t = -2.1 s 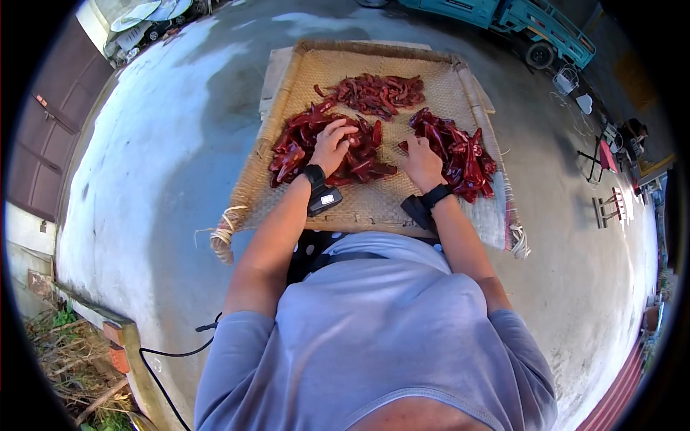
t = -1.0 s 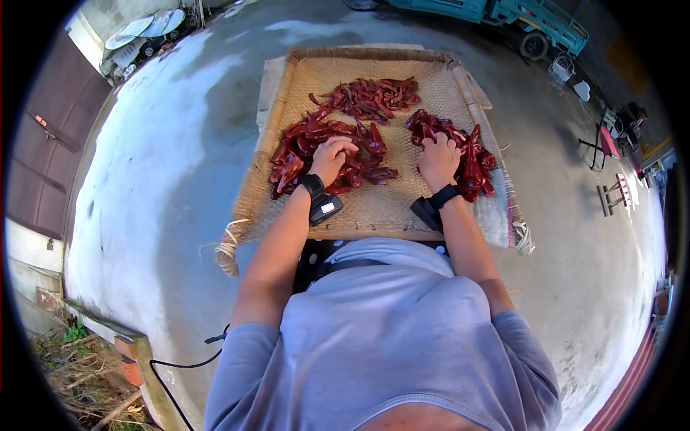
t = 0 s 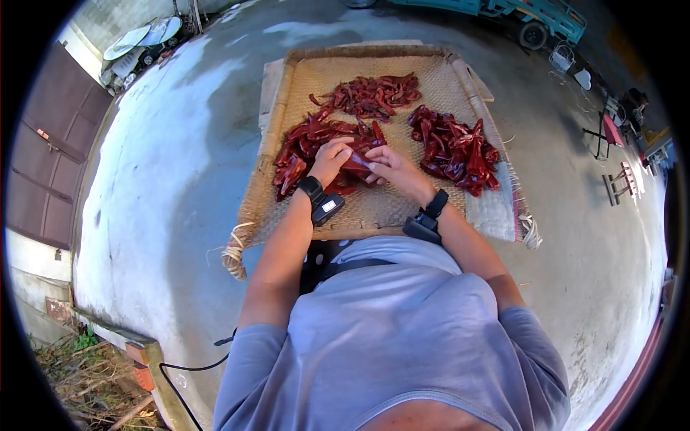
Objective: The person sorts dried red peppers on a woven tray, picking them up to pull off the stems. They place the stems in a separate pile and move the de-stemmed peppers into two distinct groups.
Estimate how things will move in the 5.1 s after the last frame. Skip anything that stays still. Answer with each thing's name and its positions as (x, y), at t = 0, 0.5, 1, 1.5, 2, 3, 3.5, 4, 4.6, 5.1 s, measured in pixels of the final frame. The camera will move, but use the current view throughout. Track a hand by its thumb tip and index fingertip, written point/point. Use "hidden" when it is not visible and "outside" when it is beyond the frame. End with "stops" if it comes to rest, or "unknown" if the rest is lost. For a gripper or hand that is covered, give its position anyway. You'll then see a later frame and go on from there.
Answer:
dried red pepper: hidden hidden hidden hidden hidden (396, 142) (360, 159) hidden hidden hidden
dried red pepper: hidden hidden hidden hidden hidden hidden hidden (404, 151) (360, 149) hidden
left hand: (349, 150)/(351, 152) (342, 149)/(345, 141) (352, 150)/(353, 142) (342, 149)/(337, 154) (346, 152)/(350, 146) (358, 156)/(357, 150) (345, 151)/(350, 147) (350, 152)/(356, 151) (346, 151)/(348, 144) (346, 147)/(352, 149)
right hand: (371, 166)/(366, 160) (420, 145)/(422, 135) (382, 148)/(379, 141) (392, 148)/(391, 139) (385, 168)/(389, 152) (400, 149)/(398, 139) (380, 163)/(379, 151) (406, 158)/(406, 150) (371, 155)/(371, 147) (410, 146)/(404, 139)

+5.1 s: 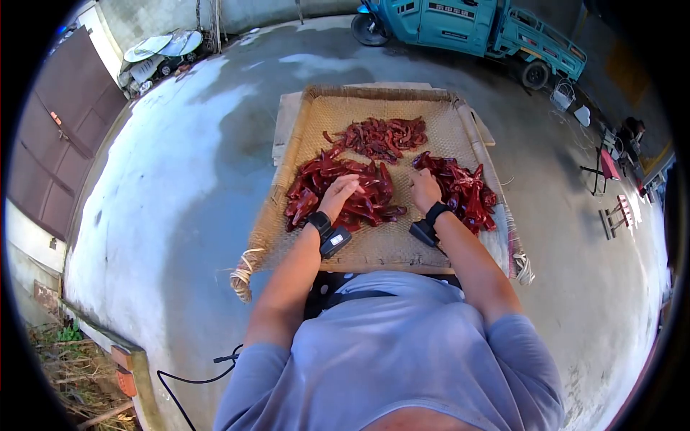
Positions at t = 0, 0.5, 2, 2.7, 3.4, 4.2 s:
left hand: (357, 186)/(362, 188) (376, 191)/(370, 168) (356, 186)/(354, 180) (348, 189)/(351, 184) (364, 187)/(357, 170) (353, 183)/(348, 170)
right hand: (414, 188)/(410, 181) (377, 179)/(375, 169) (377, 192)/(373, 187) (457, 185)/(455, 175) (396, 179)/(406, 164) (455, 185)/(451, 179)

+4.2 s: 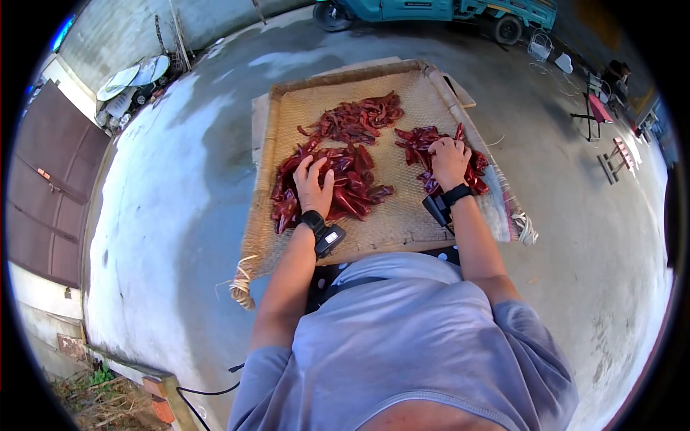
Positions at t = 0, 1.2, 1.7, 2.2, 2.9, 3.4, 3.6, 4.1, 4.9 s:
dried red pepper: hidden hidden hidden (366, 159) (339, 165) (339, 165) hidden hidden hidden
dried red pepper: hidden hidden hidden hidden hidden hidden (356, 176) (346, 181) (334, 177)
right hand: (437, 153)/(432, 148) (407, 161)/(402, 145) (460, 164)/(465, 149) (373, 153)/(377, 153) (439, 171)/(429, 166) (432, 170)/(428, 162) (382, 174)/(379, 167) (365, 183)/(363, 172) (385, 166)/(384, 161)

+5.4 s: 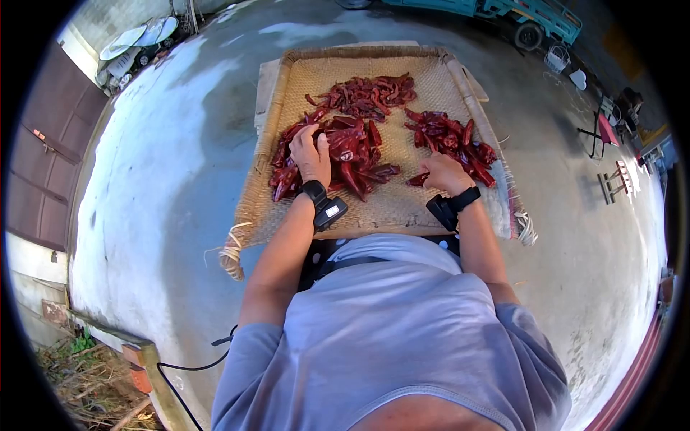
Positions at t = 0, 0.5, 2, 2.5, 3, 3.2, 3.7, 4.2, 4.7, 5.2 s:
dried red pepper: (418, 180) (386, 141) hidden hidden hidden hidden hidden hidden hidden hidden
dried red pepper: hidden hidden hidden hidden hidden hidden (418, 123) (370, 137) hidden hidden
left hand: (325, 137)/(315, 125) (357, 153)/(349, 139) (367, 164)/(360, 134) (356, 153)/(351, 139) (356, 156)/(356, 151) (356, 158)/(356, 153) (358, 153)/(361, 145) (359, 154)/(354, 140) (339, 145)/(340, 130) (356, 153)/(351, 143)
right hand: (426, 186)/(425, 170) (381, 140)/(380, 142) (365, 148)/(375, 145) (370, 164)/(369, 145) (435, 139)/(438, 127) (454, 139)/(457, 124) (419, 120)/(420, 120) (382, 146)/(378, 140) (371, 177)/(365, 173) (430, 134)/(428, 122)

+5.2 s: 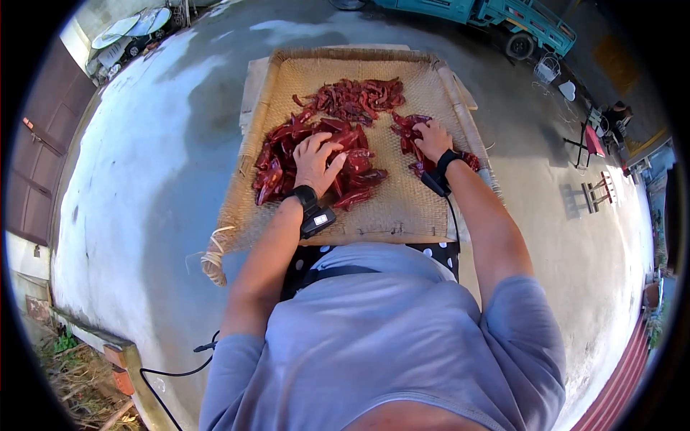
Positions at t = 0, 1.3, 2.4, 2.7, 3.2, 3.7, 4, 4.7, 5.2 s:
dried red pepper: hidden hidden (397, 111) (397, 111) (385, 116) (381, 134) (384, 133) (384, 133) hidden
left hand: (344, 158)/(338, 147) (360, 146)/(361, 136) (354, 143)/(354, 137) (353, 143)/(360, 135) (352, 142)/(359, 124) (354, 144)/(359, 131) (352, 146)/(363, 130) (352, 146)/(362, 125) (350, 146)/(357, 116)
right hand: (418, 141)/(416, 129) (415, 127)/(418, 114) (388, 142)/(387, 131) (403, 127)/(404, 113) (385, 124)/(388, 116) (384, 133)/(380, 130) (409, 140)/(409, 123) (411, 117)/(420, 110) (390, 114)/(391, 116)

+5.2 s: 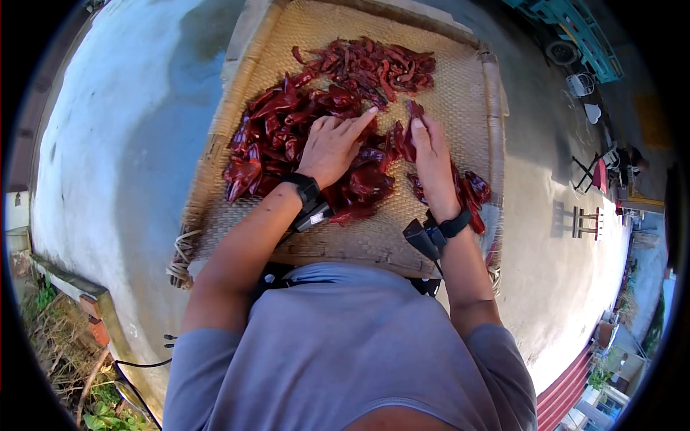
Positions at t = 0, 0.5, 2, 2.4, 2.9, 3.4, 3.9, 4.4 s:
dried red pepper: hidden hidden hidden (429, 157) (414, 139) hidden hidden hidden
dried red pepper: hidden hidden hidden hidden hidden (431, 200) (434, 193) (430, 153)
left hand: (354, 142)/(372, 109) (350, 147)/(371, 139) (396, 128)/(409, 119) (412, 161)/(433, 148) (399, 134)/(404, 125) (417, 183)/(424, 164) (422, 189)/(425, 178) (410, 184)/(422, 170)
right hand: (418, 121)/(416, 117) (417, 121)/(427, 109) (425, 165)/(433, 152) (433, 177)/(444, 166) (441, 165)/(452, 162) (472, 168)/(481, 162) (455, 173)/(461, 169) (475, 162)/(478, 158)

